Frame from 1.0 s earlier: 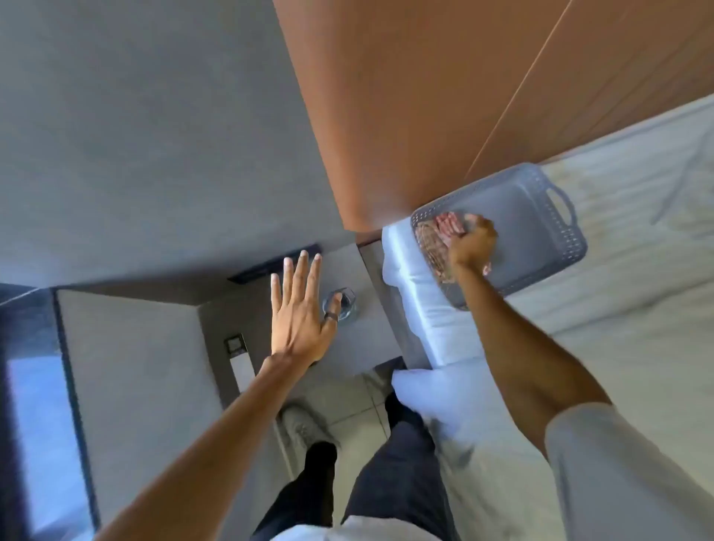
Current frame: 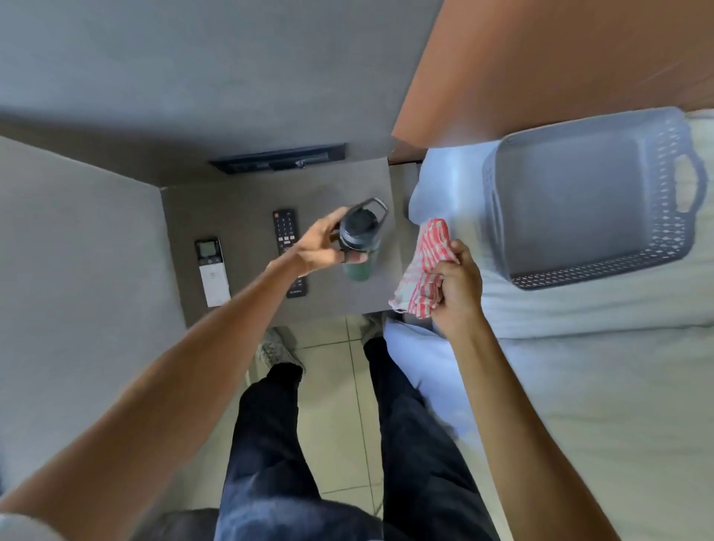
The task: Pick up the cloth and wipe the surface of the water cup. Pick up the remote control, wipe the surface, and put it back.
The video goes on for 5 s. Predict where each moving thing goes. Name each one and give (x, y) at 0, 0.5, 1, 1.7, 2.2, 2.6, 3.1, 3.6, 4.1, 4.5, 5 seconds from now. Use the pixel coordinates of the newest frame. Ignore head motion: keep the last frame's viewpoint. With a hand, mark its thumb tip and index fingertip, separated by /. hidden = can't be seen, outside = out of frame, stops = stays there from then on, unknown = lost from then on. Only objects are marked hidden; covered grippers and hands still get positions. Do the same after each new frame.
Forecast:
red and white striped cloth: (424, 271) (314, 150) (79, 95) (271, 280) (347, 333) (389, 338) (360, 325) (348, 310) (250, 263) (261, 245) (260, 268)
green water bottle with black lid: (360, 238) (293, 259) (270, 251) (251, 123) (299, 228) (329, 223) (360, 226) stops
black TV remote: (288, 245) (288, 245) (288, 245) (288, 245) (288, 245) (288, 245) (288, 245) (286, 243) (251, 263) (259, 268) (261, 270)
left hand: (360, 263)/(363, 223) (235, 137)/(315, 151) outside/(276, 29) outside/(310, 94) (246, 148)/(311, 180) (341, 222)/(325, 200) (359, 261)/(328, 201) (300, 284)/(286, 274) (281, 300)/(263, 278) (281, 312)/(268, 284) (281, 312)/(270, 283)
right hand: (432, 280)/(435, 253) (352, 241)/(302, 78) (93, 183)/(21, 45) (305, 361)/(261, 238) (398, 370)/(333, 332) (396, 314)/(386, 304) (374, 305)/(345, 310) (356, 286)/(339, 290) (261, 283)/(256, 261) (273, 260)/(263, 236) (273, 282)/(252, 274)

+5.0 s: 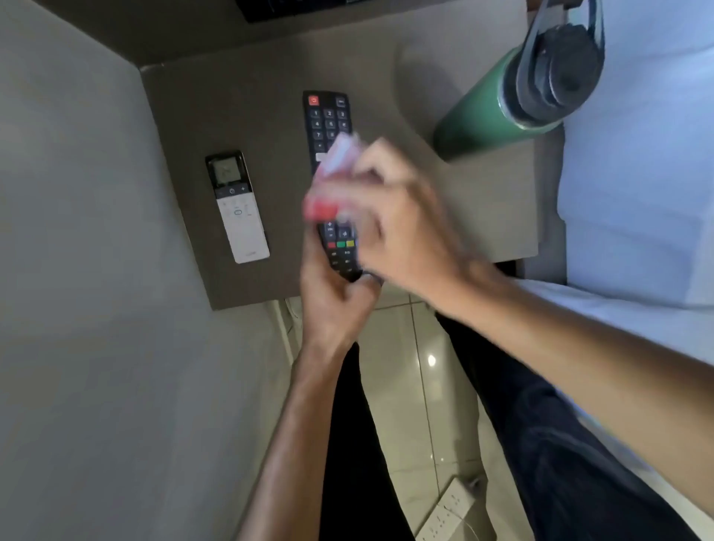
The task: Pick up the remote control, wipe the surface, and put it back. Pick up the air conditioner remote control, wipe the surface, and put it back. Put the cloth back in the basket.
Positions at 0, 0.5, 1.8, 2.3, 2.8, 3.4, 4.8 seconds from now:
red and white striped cloth: (332, 178) (413, 185) (431, 222) (357, 195) (215, 149) (294, 110) outside
black TV remote: (334, 182) (312, 189) (334, 125) stops
white air conditioner remote: (238, 207) (238, 207) (238, 207) (236, 191) (238, 200) (242, 215) (398, 142)
left hand: (366, 263)/(342, 213) (347, 267)/(325, 234) (363, 195)/(309, 188) (274, 213)/(229, 216) (316, 237)/(277, 208) (304, 248)/(246, 219) outside
right hand: (357, 205)/(317, 191) (420, 198)/(396, 177) (449, 179)/(399, 207) (358, 176)/(343, 163) (218, 226)/(197, 185) (286, 20)/(272, 83) outside

